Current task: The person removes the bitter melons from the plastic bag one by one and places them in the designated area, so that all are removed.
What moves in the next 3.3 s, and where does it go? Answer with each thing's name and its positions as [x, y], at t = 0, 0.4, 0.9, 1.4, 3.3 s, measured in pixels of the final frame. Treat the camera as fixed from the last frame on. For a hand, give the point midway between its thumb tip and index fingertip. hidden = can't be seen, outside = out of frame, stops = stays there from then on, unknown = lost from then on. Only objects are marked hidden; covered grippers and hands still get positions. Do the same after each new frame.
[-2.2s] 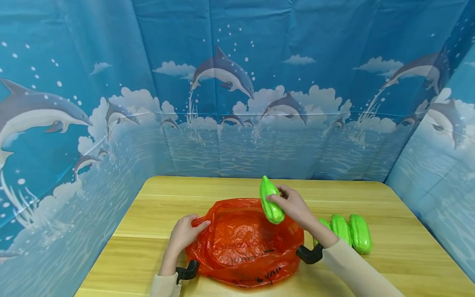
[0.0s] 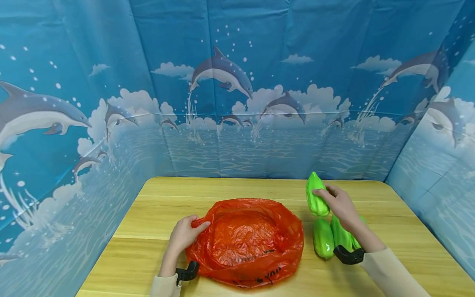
green bitter melon: [317, 196] [325, 196] [333, 197] [340, 198] [368, 208]
right hand: [324, 186] [333, 187] [342, 188] [350, 191] [379, 201]

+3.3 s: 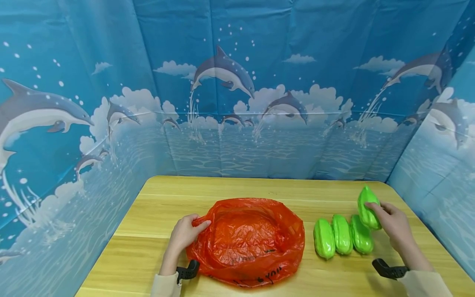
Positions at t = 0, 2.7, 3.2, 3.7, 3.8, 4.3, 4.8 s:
green bitter melon: [370, 209] [380, 230] stops
right hand: [381, 202] [392, 221] unknown

